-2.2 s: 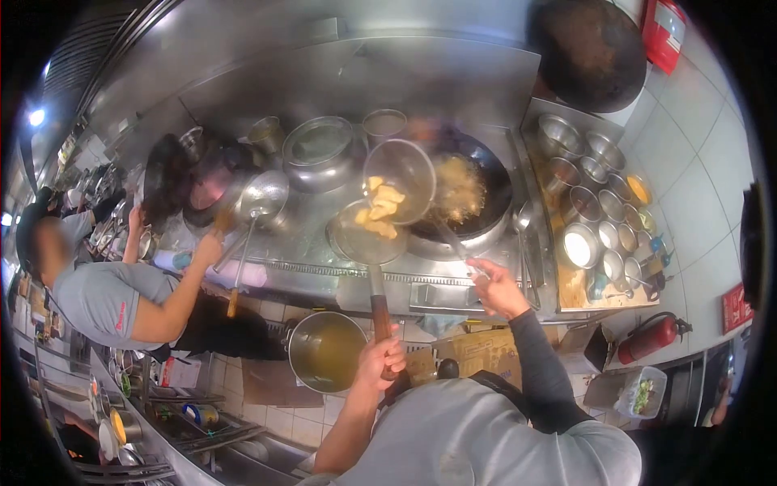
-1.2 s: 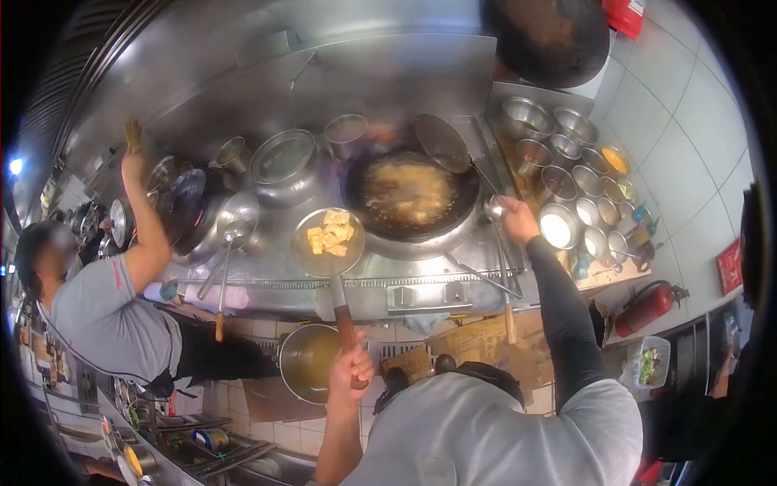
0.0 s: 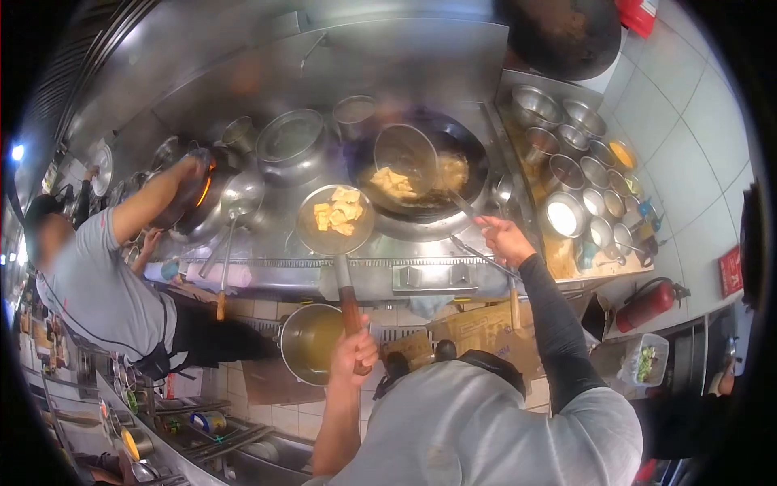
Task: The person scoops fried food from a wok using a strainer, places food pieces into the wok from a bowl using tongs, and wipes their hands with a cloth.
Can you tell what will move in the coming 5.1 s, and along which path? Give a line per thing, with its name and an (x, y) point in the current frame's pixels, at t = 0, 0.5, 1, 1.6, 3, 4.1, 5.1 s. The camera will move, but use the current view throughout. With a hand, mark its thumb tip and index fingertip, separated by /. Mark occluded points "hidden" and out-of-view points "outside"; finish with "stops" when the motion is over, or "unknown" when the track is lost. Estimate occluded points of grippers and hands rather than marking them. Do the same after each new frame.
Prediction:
wire skimmer with metal handle: (406, 157) (392, 151) (403, 146) (392, 155) (448, 162) (371, 156) (348, 162)
right hand: (486, 231)/(477, 221) (478, 218)/(468, 207) (450, 213)/(444, 204) (440, 245)/(436, 231) (520, 232)/(511, 223) (469, 250)/(458, 239) (448, 261)/(440, 247)

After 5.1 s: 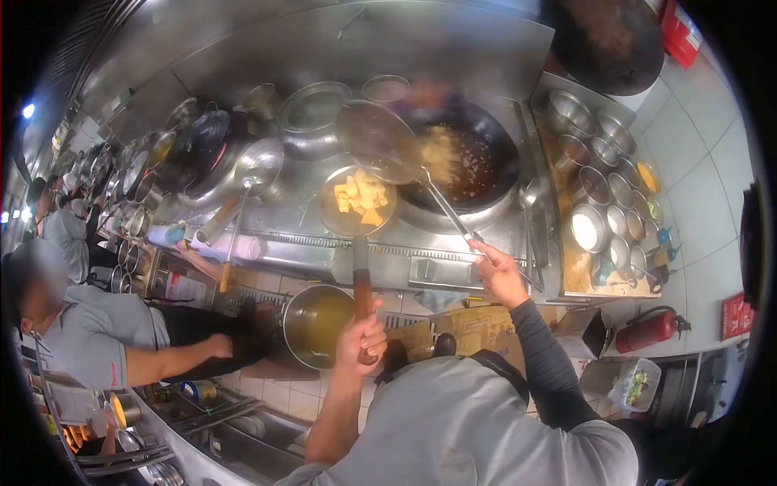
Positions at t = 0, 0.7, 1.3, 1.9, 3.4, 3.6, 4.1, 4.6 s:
wire skimmer with metal handle: (379, 142) (502, 134) (464, 167) stops
left hand: (371, 318)/(381, 303) (367, 292)/(375, 280) (391, 312)/(391, 309) (467, 349)/(462, 348) (540, 384)/(541, 385) (541, 375)/(541, 374) stops
right hand: (477, 262)/(470, 246) (529, 218)/(529, 206) (552, 239)/(545, 241) (539, 392)/(537, 381) (528, 411)/(535, 396) (533, 403)/(542, 381) (535, 400)/(540, 392) (530, 403)/(540, 388)

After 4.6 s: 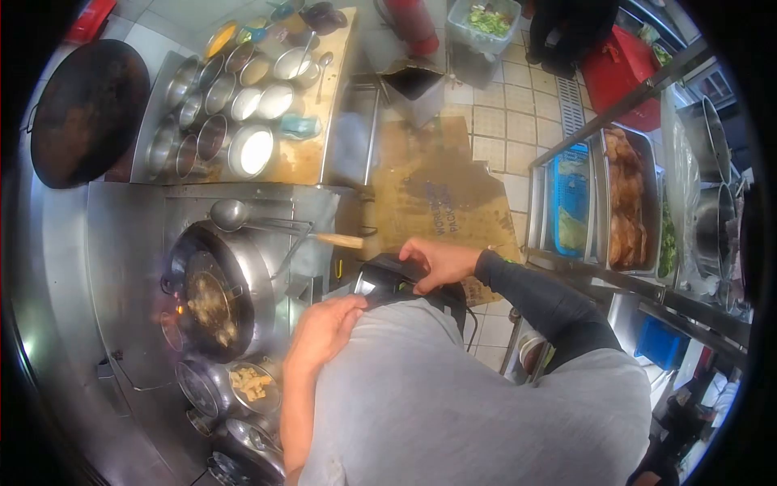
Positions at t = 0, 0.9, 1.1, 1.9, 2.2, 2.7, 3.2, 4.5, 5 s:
left hand: (360, 313)/(361, 305) (361, 322)/(361, 313) (359, 323)/(359, 315) (381, 308)/(384, 293) (386, 302)/(393, 285) (386, 305)/(392, 282) (380, 297)/(382, 276) (368, 321)/(368, 316) (360, 346)/(364, 344)
right hand: (417, 289)/(406, 262) (410, 285)/(403, 270) (409, 285)/(403, 270) (415, 303)/(399, 267) (421, 300)/(408, 267) (425, 302)/(412, 272) (414, 289)/(414, 273) (366, 311)/(358, 313) (400, 317)/(395, 318)

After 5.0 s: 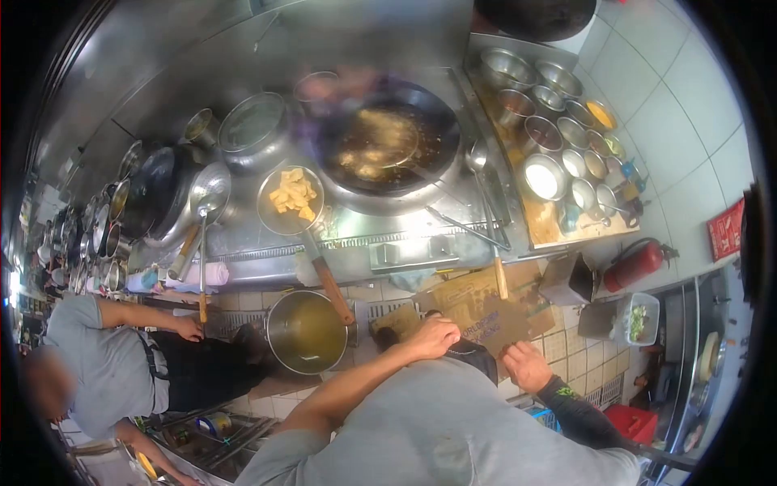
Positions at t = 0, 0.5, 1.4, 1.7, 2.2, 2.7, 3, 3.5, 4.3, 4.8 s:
mesh strainer with wooden handle: (290, 202) (290, 202) (289, 203) (293, 215) (272, 212) (219, 190) (196, 186) (203, 219) outside outside
batch of yellow fried tofu pieces: (293, 194) (293, 194) (289, 199) (287, 209) (262, 212) (210, 194) (187, 185) (185, 230) outside outside
left hand: (456, 337)/(454, 338) (367, 370)/(367, 370) (339, 291)/(344, 288) (338, 304)/(334, 302) (322, 322)/(318, 318) (265, 270)/(262, 268) (235, 227)/(230, 234) (263, 324)/(260, 316) outside outside
right hand: (509, 364)/(507, 361) (435, 290)/(438, 274) (451, 320)/(449, 313) (474, 324)/(473, 319) (431, 309)/(429, 304) (451, 312)/(449, 307) (477, 328)/(475, 324) (468, 313)/(464, 307) (437, 336)/(430, 335) (436, 344)/(429, 340)

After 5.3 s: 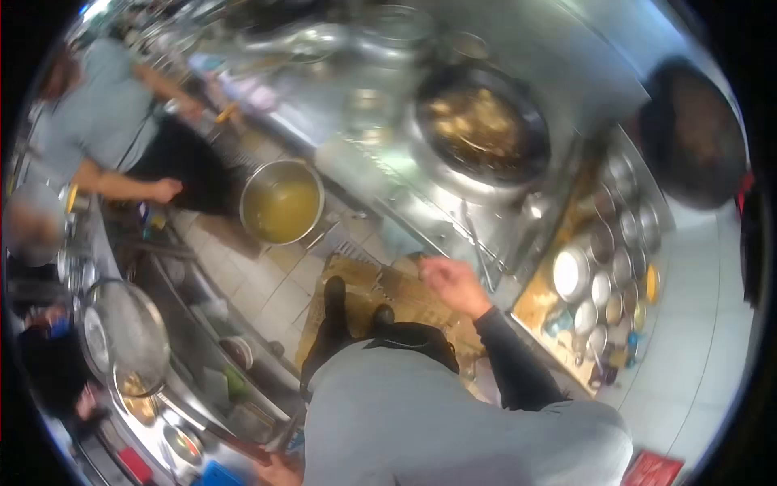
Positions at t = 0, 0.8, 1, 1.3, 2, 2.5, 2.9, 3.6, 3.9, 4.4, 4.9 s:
mesh strainer with wooden handle: (126, 338) (349, 88) (349, 82) (348, 74) (362, 59) (370, 57) (355, 63) (354, 58) (355, 81) (359, 85) (352, 77)
wire skimmer with metal handle: hidden (493, 120) (496, 124) (468, 124) (483, 99) (449, 81) (393, 65) (515, 113) (489, 117) (486, 78) (567, 127)
batch of browned fried meat pieces: (469, 116) (469, 116) (469, 116) (463, 118) (481, 105) (444, 87) (374, 86) (361, 80) (359, 99) (362, 101) (359, 95)
left hand: (258, 447)/(244, 441) (307, 232)/(309, 221) (297, 208)/(300, 201) (290, 189)/(295, 182) (298, 170)/(303, 164) (316, 162)/(319, 156) (311, 169)/(316, 165) (295, 166)/(304, 161) (303, 179)/(310, 173) (311, 184)/(320, 181) (304, 174)/(312, 169)
right hand: (432, 272)/(429, 264) (518, 193)/(517, 193) (523, 204)/(519, 202) (510, 194)/(504, 195) (472, 163)/(473, 160) (471, 178)/(468, 169) (420, 158)/(425, 145) (519, 218)/(524, 207) (508, 214)/(506, 208) (503, 167)/(499, 156) (589, 201)/(588, 191)

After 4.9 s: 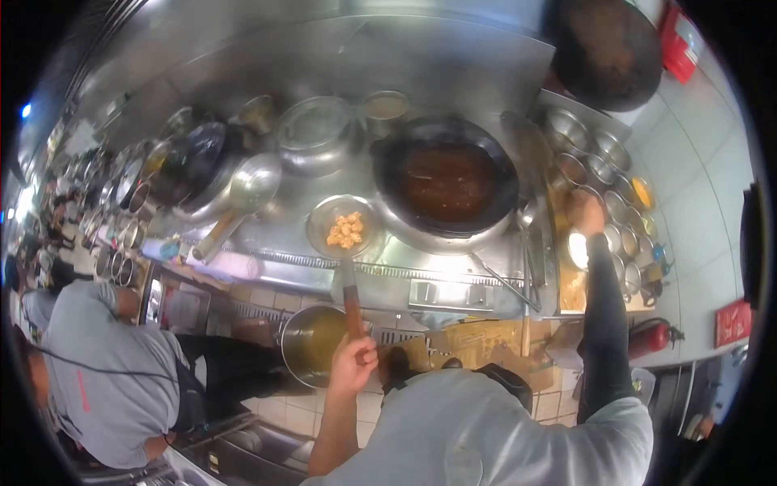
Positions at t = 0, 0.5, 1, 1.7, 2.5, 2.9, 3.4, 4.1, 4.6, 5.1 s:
mesh strainer with wooden handle: (342, 227) (309, 238) (295, 242) (303, 266) outside outside outside (342, 279) (341, 241) (344, 261)
wire skimmer with metal handle: (524, 143) (361, 58) (324, 54) (327, 183) (395, 220) (410, 234) (417, 234) (365, 243) (339, 236) (341, 256)
batch of browned fried meat pieces: (346, 230) (329, 236) (321, 239) (324, 249) outside outside outside stops
left hand: (364, 340)/(365, 329) (358, 344)/(353, 332) (343, 339)/(344, 334) (374, 372)/(371, 360) outside outside outside (407, 379)/(403, 364) (387, 335)/(390, 330) (390, 454)/(393, 454)
right hand: (577, 201)/(572, 192) (458, 119)/(451, 106) (382, 94)/(378, 86) (439, 273)/(432, 254) (497, 286)/(482, 275) (517, 305)/(500, 290) (520, 296)/(504, 283) (455, 322)/(444, 312) (394, 318)/(395, 315) (522, 294)/(538, 279)

